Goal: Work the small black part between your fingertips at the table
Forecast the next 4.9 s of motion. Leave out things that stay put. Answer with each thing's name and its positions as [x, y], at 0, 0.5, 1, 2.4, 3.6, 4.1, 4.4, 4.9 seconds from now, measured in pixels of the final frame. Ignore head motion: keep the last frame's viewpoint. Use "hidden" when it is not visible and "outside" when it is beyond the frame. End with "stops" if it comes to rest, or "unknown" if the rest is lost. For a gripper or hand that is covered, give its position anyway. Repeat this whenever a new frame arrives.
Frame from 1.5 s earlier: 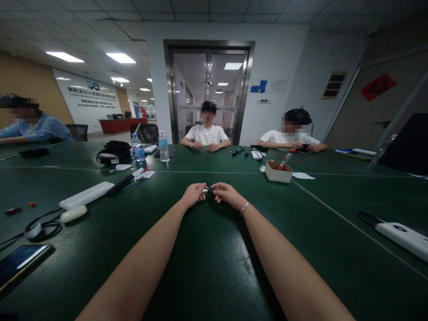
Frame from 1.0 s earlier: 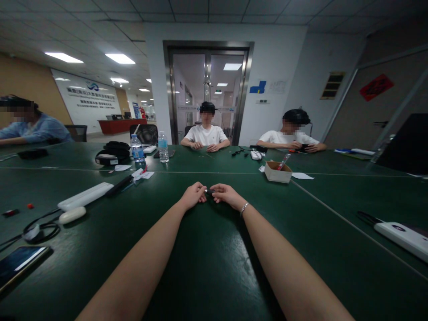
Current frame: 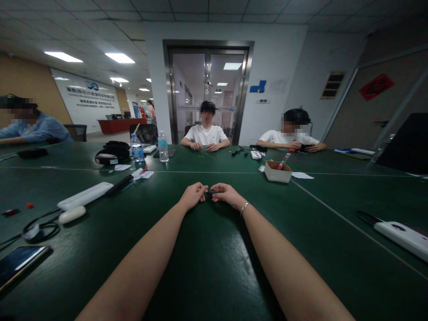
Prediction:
small black USB adapter: [209, 193] [209, 192] [209, 190] hidden [199, 186] stops

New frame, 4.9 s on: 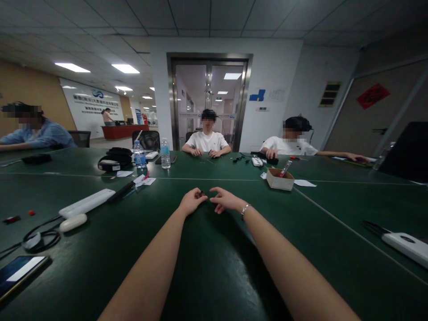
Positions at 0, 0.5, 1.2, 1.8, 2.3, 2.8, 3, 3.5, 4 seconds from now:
small black USB adapter: [201, 193] [207, 195] stops

